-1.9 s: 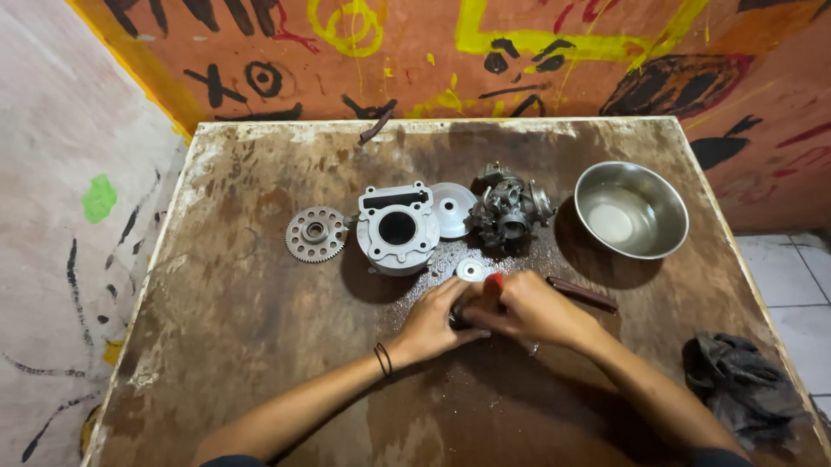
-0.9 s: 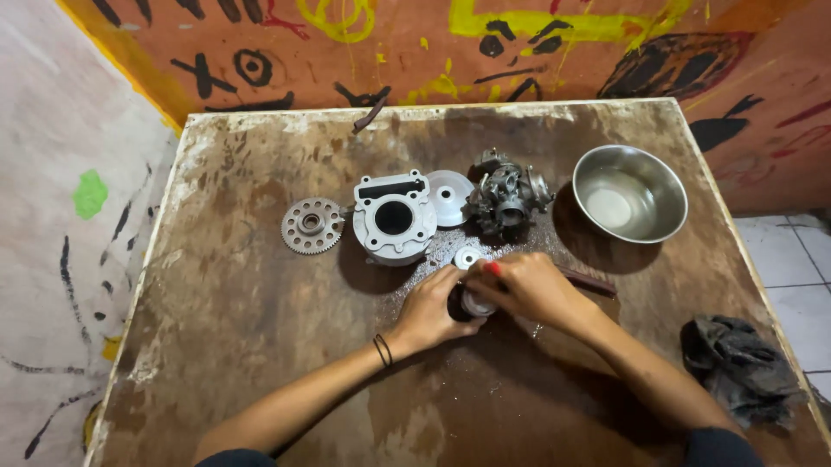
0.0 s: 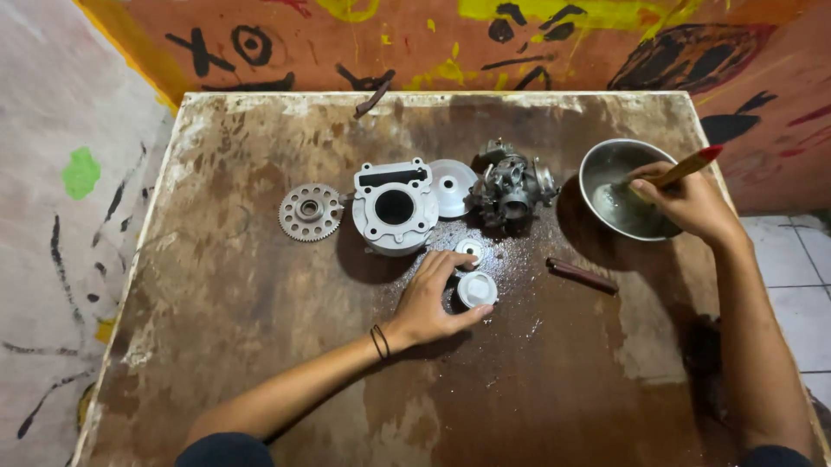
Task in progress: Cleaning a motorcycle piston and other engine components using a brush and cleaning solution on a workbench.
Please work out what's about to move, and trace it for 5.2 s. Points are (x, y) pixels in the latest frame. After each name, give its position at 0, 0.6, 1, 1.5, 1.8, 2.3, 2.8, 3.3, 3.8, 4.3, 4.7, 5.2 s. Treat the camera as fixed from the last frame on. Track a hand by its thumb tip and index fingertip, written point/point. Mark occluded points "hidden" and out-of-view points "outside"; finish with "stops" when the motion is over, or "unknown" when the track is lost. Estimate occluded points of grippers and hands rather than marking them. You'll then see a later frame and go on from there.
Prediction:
wooden paintbrush with red tip: (669, 176) (645, 175) (698, 160) (667, 185) (544, 273) (479, 292) (480, 283) (482, 278) (485, 266) (487, 265) (481, 293) (468, 279)
right hand: (636, 186)/(635, 176) (614, 203)/(614, 186) (644, 175)/(646, 154) (642, 176)/(650, 157) (517, 280)/(503, 252) (469, 302)/(462, 285) (473, 297)/(470, 282) (477, 291)/(467, 271) (477, 286)/(484, 274) (469, 288)/(472, 273) (467, 303)/(466, 287) (473, 293)/(471, 280)

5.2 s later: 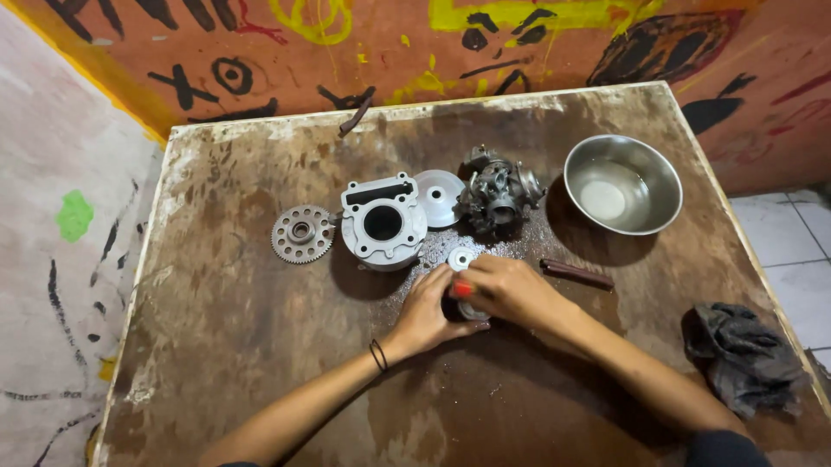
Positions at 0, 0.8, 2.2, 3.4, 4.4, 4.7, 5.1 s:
wooden paintbrush with red tip: (461, 288) (469, 284) (488, 268) (471, 305) (465, 307) (469, 299) (477, 282)

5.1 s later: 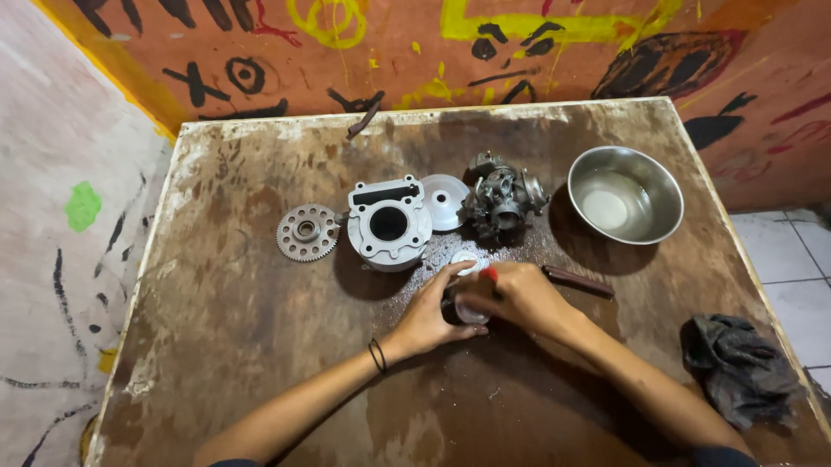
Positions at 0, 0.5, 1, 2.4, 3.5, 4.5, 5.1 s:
left hand: (484, 335)/(473, 264) (484, 337)/(475, 271) (484, 332)/(472, 285) (483, 334)/(474, 275) (482, 333)/(476, 278) (484, 333)/(476, 279) (481, 335)/(471, 266)

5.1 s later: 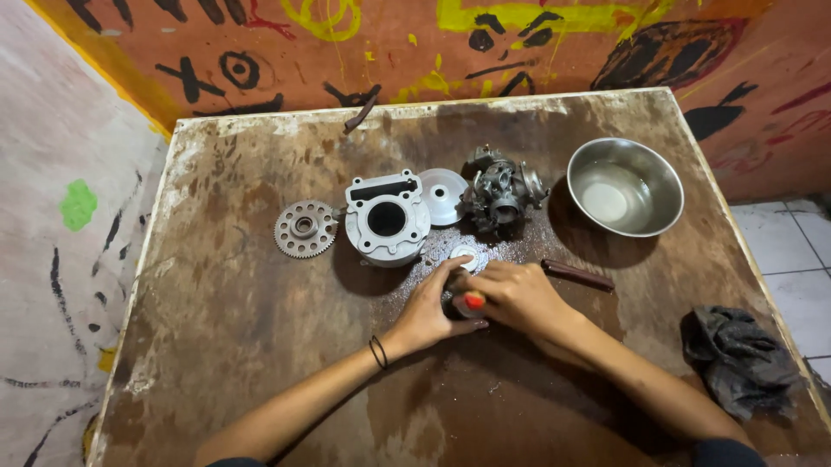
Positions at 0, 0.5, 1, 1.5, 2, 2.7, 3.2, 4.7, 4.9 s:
wooden paintbrush with red tip: (469, 293) (473, 280) (466, 304) (478, 309) (492, 313) (491, 285) stops
right hand: (469, 306)/(466, 288) (464, 300)/(465, 285) (472, 310)/(462, 295) (481, 311)/(471, 293) (482, 311)/(475, 295) (479, 303)/(474, 287) (474, 310)/(475, 298) (480, 302)/(480, 282) (475, 304)/(483, 290)

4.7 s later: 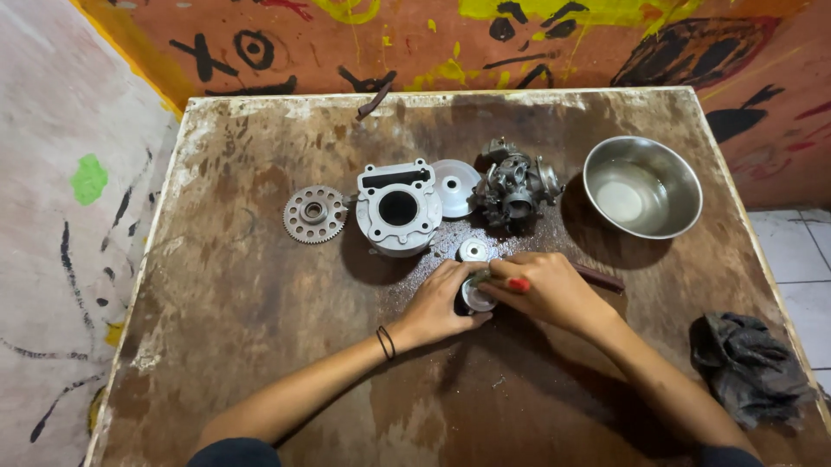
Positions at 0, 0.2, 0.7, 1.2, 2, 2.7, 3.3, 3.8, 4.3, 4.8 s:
right hand: (488, 296)/(489, 277) (483, 298)/(492, 285) (483, 304)/(486, 285) (484, 298)/(493, 284) (486, 292)/(495, 278) (480, 309)/(501, 300) (482, 304)/(496, 296) (485, 299)/(499, 288) (487, 293)/(496, 278) (486, 290)/(497, 276)

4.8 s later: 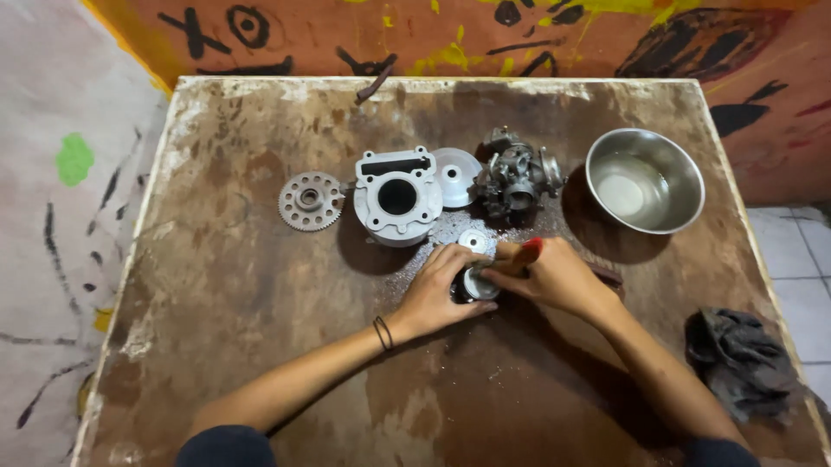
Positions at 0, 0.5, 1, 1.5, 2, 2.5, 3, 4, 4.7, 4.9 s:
wooden paintbrush with red tip: (510, 263) (509, 281) (500, 288) (508, 262) (506, 268) (512, 272) (495, 280) (506, 268) (507, 266) (510, 262)
left hand: (491, 310)/(485, 259) (495, 312)/(481, 268) (491, 310)/(477, 269) (498, 318)/(480, 275) (496, 311)/(485, 262) (497, 309)/(481, 267) (493, 308)/(480, 260) (473, 294)/(476, 255) (493, 308)/(483, 259) (488, 311)/(480, 263)
right hand: (490, 282)/(501, 269) (487, 294)/(502, 281) (488, 295)/(488, 278) (486, 286)/(505, 279) (484, 288)/(495, 272) (486, 287)/(507, 278) (489, 284)/(498, 271) (479, 288)/(499, 280) (479, 285)/(490, 273) (484, 277)/(498, 269)

